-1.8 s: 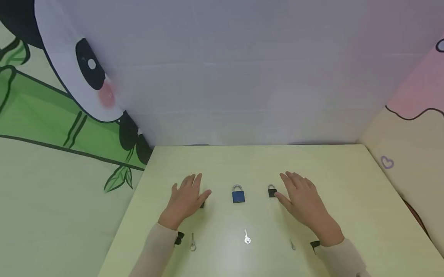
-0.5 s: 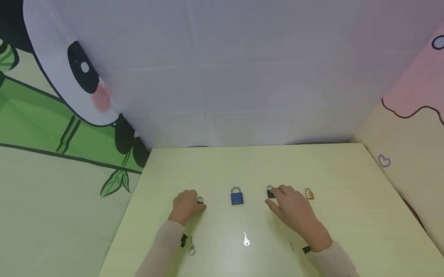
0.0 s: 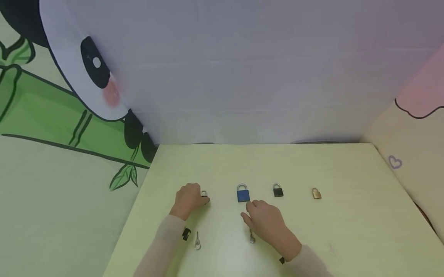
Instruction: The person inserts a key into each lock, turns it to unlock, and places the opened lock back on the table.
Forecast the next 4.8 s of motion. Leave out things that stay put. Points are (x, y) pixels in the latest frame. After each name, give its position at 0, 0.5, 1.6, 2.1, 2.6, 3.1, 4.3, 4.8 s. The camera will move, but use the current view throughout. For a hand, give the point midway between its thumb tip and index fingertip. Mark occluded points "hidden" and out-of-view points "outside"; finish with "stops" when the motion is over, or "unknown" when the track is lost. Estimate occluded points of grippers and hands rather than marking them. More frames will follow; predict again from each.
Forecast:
silver key with ring: (198, 242) (198, 242) (197, 239) (198, 233) (201, 218) (204, 210) (207, 205) (208, 203)
right hand: (241, 214) (208, 229) (194, 240) (193, 234) (197, 219) (200, 212) (203, 206) (200, 206)

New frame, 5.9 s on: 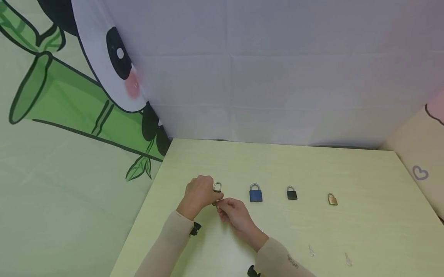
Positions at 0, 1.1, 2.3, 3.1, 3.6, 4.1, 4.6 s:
larger black padlock: (217, 193) (224, 199) (222, 200) (222, 200) (221, 200) (219, 196) (221, 195)
left hand: (209, 194) (218, 203) (216, 201) (217, 201) (215, 203) (209, 198) (210, 198)
right hand: (211, 204) (233, 196) (228, 203) (229, 204) (231, 203) (236, 204) (243, 205)

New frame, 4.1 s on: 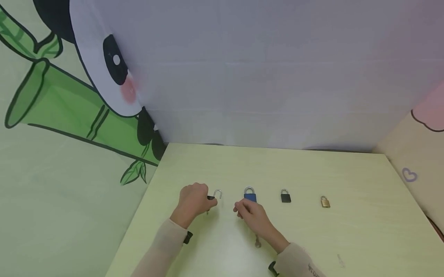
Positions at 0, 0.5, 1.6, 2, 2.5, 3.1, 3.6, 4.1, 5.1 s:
left hand: (203, 201) (204, 201) (205, 204) (209, 202) (224, 198) (241, 197) (247, 197) (245, 196) (244, 193)
right hand: (229, 207) (236, 208) (244, 209) (248, 211) (256, 222) (260, 228) (263, 230) (260, 238) (253, 243)

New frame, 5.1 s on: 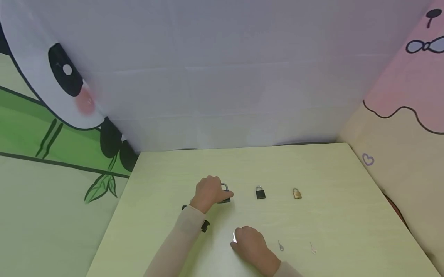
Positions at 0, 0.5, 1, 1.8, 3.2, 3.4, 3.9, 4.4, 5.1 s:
large silver key: (234, 239) (235, 237) (230, 234) (227, 214) (224, 207) (224, 207) (224, 208) (222, 208) (219, 210)
right hand: (230, 242) (230, 242) (225, 235) (223, 215) (220, 206) (217, 207) (217, 208) (216, 207) (214, 210)

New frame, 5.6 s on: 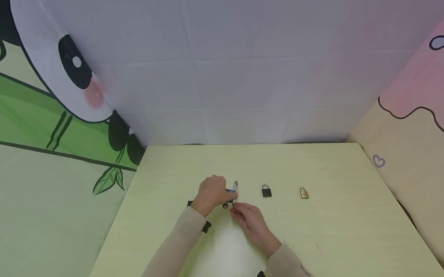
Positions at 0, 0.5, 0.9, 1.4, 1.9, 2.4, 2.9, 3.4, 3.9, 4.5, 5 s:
blue padlock: (230, 193) (231, 199) (230, 202) (230, 201) (231, 202) (232, 204) (232, 204) (232, 200) stops
large silver key: (225, 205) (221, 210) hidden hidden hidden (222, 216) (223, 215) (226, 212) (228, 211) stops
left hand: (221, 194) (221, 203) (221, 205) (221, 202) (221, 204) (222, 207) (222, 206) (223, 202) stops
right hand: (227, 205) (234, 202) (238, 204) (241, 205) (242, 203) (242, 202) (244, 203) (244, 205) (246, 210) (249, 212) (252, 216)

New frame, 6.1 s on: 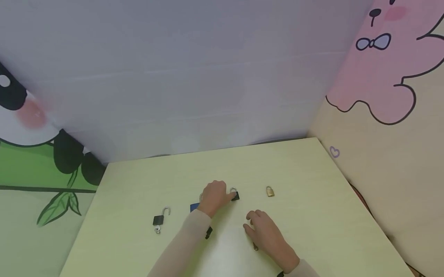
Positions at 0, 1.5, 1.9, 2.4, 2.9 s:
right hand: (240, 222) (249, 240) (250, 247) stops

